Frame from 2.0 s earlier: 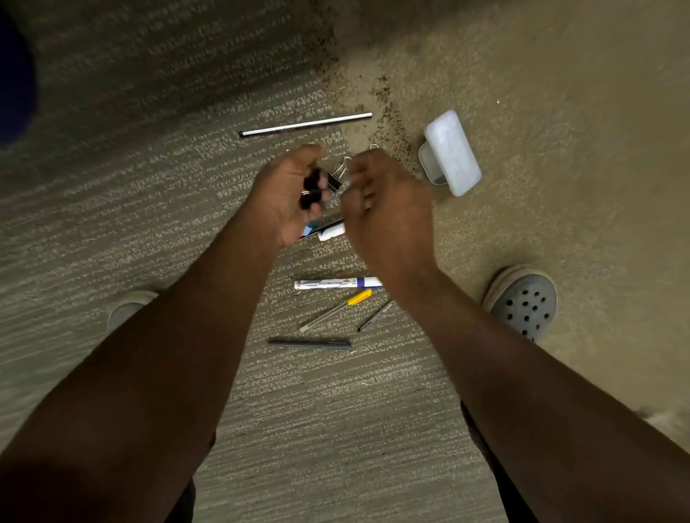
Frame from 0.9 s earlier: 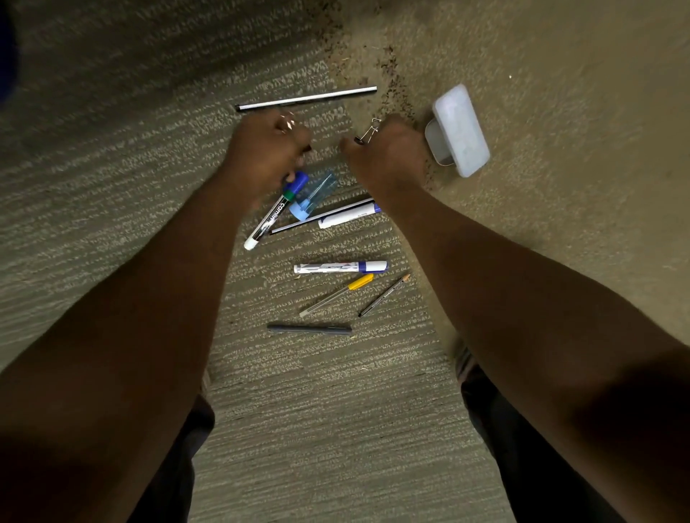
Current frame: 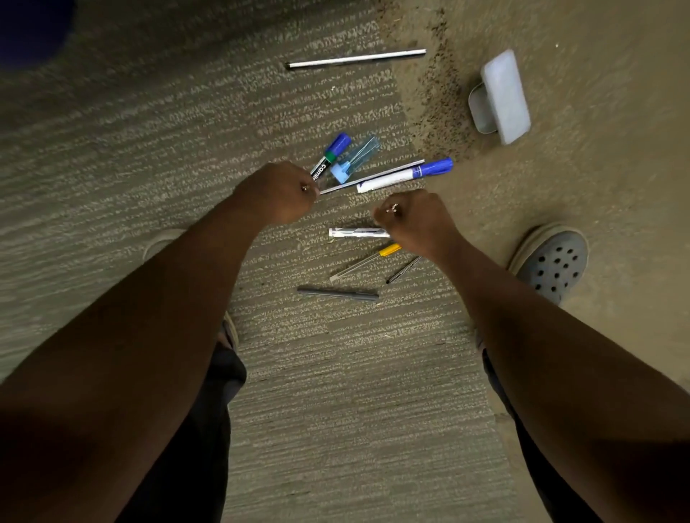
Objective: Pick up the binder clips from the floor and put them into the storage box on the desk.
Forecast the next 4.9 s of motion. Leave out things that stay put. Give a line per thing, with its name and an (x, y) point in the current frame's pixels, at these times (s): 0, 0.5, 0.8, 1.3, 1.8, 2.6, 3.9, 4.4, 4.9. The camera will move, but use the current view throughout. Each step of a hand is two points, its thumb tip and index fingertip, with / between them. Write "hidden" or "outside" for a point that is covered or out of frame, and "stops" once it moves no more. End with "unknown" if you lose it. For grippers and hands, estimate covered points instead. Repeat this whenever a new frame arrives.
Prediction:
bunch of black binder clips: (306, 189) (308, 189) (304, 190) (198, 286) hidden hidden hidden hidden hidden
small bunch of black binder clips: (392, 209) (382, 189) (434, 229) (491, 268) hidden hidden hidden hidden hidden
blue-capped marker with green band: (320, 168) (296, 147) stops
white marker with blue cap: (405, 176) (405, 177) (410, 218) (412, 241) stops
long striped pencil: (372, 177) (368, 179) (369, 219) stops
left hand: (316, 187)/(315, 198) (310, 187)/(327, 174) (302, 191)/(310, 179) (200, 229)/(208, 257) unknown
right hand: (375, 208)/(379, 217) (390, 190)/(389, 160) (431, 224)/(435, 221) (468, 237)/(466, 252) unknown

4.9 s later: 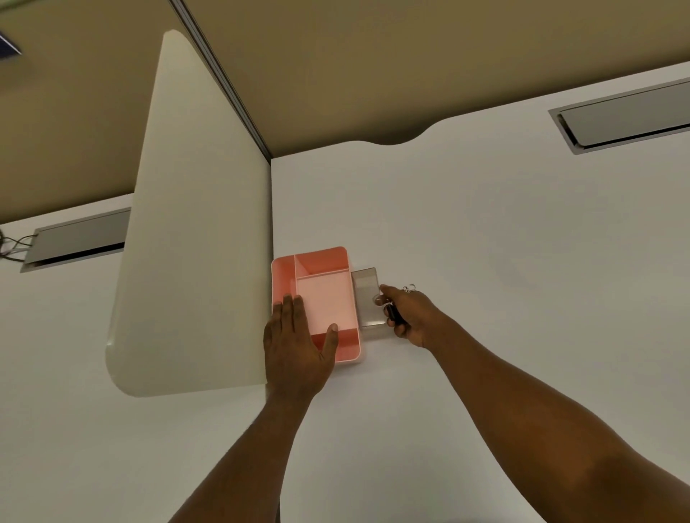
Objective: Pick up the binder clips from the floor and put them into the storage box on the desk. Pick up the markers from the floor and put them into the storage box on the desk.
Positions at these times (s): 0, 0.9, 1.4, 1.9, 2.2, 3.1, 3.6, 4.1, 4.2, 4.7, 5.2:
bunch of black binder clips: (394, 314) (368, 294) (368, 294) hidden hidden hidden hidden hidden hidden hidden hidden
small bunch of black binder clips: (396, 312) (371, 293) (371, 293) hidden hidden hidden hidden hidden hidden hidden hidden
clear storage box drawer: (368, 298) (370, 299) (365, 296) (353, 305) (353, 305) hidden hidden hidden hidden hidden hidden
left hand: (332, 326)/(294, 299) (332, 327)/(294, 300) (331, 327)/(293, 301) (331, 328)/(293, 299) (329, 370)/(289, 334) outside outside outside outside outside outside
right hand: (382, 287)/(376, 303) (394, 248)/(366, 259) (380, 280)/(382, 271) (365, 303)/(359, 292) (376, 348)/(379, 319) outside outside outside outside outside outside

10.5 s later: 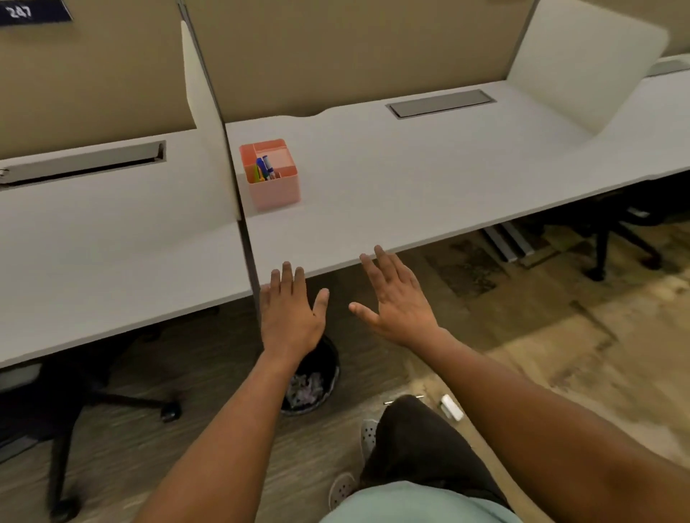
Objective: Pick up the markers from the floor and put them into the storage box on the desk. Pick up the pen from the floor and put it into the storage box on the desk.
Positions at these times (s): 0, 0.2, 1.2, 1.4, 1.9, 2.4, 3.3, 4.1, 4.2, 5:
pen with yellow cap: (425, 488) (425, 488) (425, 488) (425, 488) (423, 496) (399, 451) (408, 413) (378, 361) (361, 352) (274, 227)
dark gray pen: (418, 507) (418, 507) (418, 507) (418, 507) (422, 503) (396, 457) (402, 435) (367, 393) (351, 384) (291, 250)
short striped pencil: (446, 483) (446, 483) (446, 483) (446, 483) (448, 483) (432, 455) (432, 432) (416, 366) (412, 358) (336, 216)
long striped pencil: (420, 455) (420, 455) (420, 455) (420, 455) (420, 455) (421, 455) (432, 432) (413, 372) (409, 365) (335, 214)
long striped pencil: (403, 399) (403, 399) (403, 399) (403, 399) (403, 399) (403, 399) (412, 412) (409, 374) (405, 366) (332, 216)
left hand: (323, 289)/(296, 265) (344, 311)/(318, 286) (417, 451)/(413, 445) (415, 480)/(416, 473) (418, 494)/(416, 498) (399, 463)/(397, 459) (412, 423)/(412, 429) (382, 358)/(387, 379) (357, 348)/(368, 360) (285, 222)/(281, 226)
right hand: (352, 303)/(368, 253) (390, 322)/(406, 277) (468, 457)/(468, 463) (457, 485)/(458, 492) (445, 481)/(453, 492) (424, 448)/(429, 459) (426, 428)/(424, 424) (402, 358)/(400, 357) (398, 350)/(395, 348) (321, 200)/(327, 209)

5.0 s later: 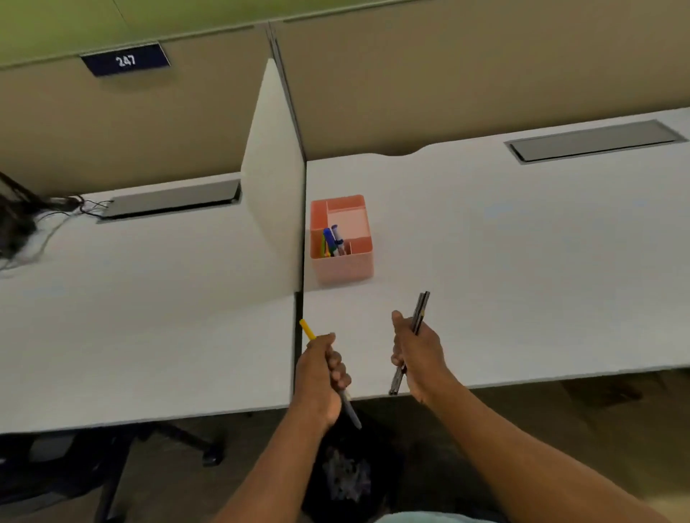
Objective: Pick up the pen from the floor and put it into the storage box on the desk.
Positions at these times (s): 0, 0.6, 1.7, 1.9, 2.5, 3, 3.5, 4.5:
pen with yellow cap: (321, 350) (337, 309) (317, 151) (306, 170) (314, 201) (316, 196) (318, 196) (342, 160)
dark gray pen: (340, 388) (339, 319) (317, 157) (307, 176) (314, 208) (317, 209) (317, 209) (341, 169)
short striped pencil: (412, 343) (391, 289) (353, 159) (355, 174) (355, 190) (359, 194) (359, 190) (363, 189)
long striped pencil: (411, 343) (391, 277) (350, 145) (351, 162) (356, 184) (357, 188) stops
long striped pencil: (406, 343) (387, 286) (348, 151) (349, 168) (354, 191) (356, 193) (356, 193) (360, 188)
left hand: (338, 342)/(331, 352) (342, 302)/(354, 326) (322, 159)/(328, 161) (314, 173)/(318, 178) (316, 204)/(315, 201) (326, 188)/(321, 206) (323, 196)/(317, 203) (333, 161)/(340, 159)
right hand: (393, 316)/(399, 333) (371, 284)/(383, 307) (340, 148)/(347, 162) (340, 169)/(350, 179) (346, 192)/(359, 192) (339, 191)/(354, 188) (356, 197)/(357, 195) (361, 192)/(360, 191)

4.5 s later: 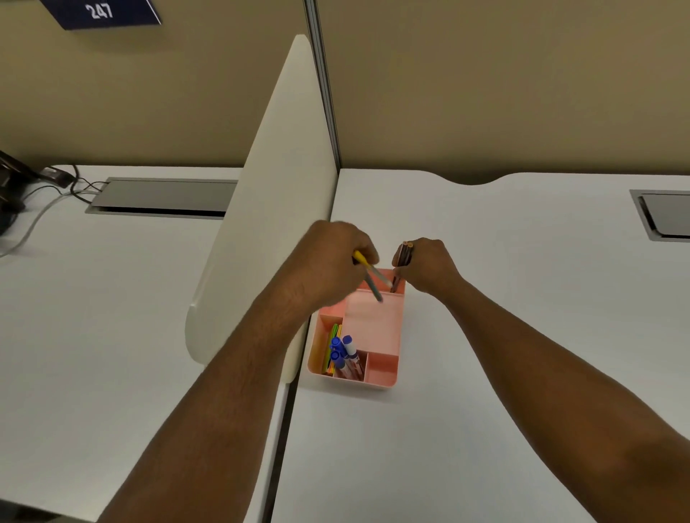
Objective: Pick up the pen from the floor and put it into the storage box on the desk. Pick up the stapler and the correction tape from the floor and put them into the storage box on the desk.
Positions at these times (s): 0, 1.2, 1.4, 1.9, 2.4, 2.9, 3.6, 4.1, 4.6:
pen with yellow cap: (372, 270) (381, 359) (381, 360) (392, 367) (392, 367) (392, 367) (392, 367) (392, 367) hidden
dark gray pen: (369, 283) (373, 363) (374, 360) (374, 364) (374, 364) (374, 364) (374, 364) (374, 364) hidden
short striped pencil: (402, 267) (405, 271) (403, 271) (403, 278) (401, 283) hidden hidden hidden hidden
left hand: (359, 261)/(371, 255) (397, 354)/(386, 315) (398, 348)/(384, 309) (388, 342)/(374, 306) (384, 333)/(366, 303) (383, 354)/(366, 327) outside outside outside
right hand: (398, 270)/(398, 267) (399, 270)/(406, 270) (395, 265)/(406, 271) (398, 266)/(407, 268) (420, 247)/(423, 276) (465, 336)/(459, 361) outside outside outside

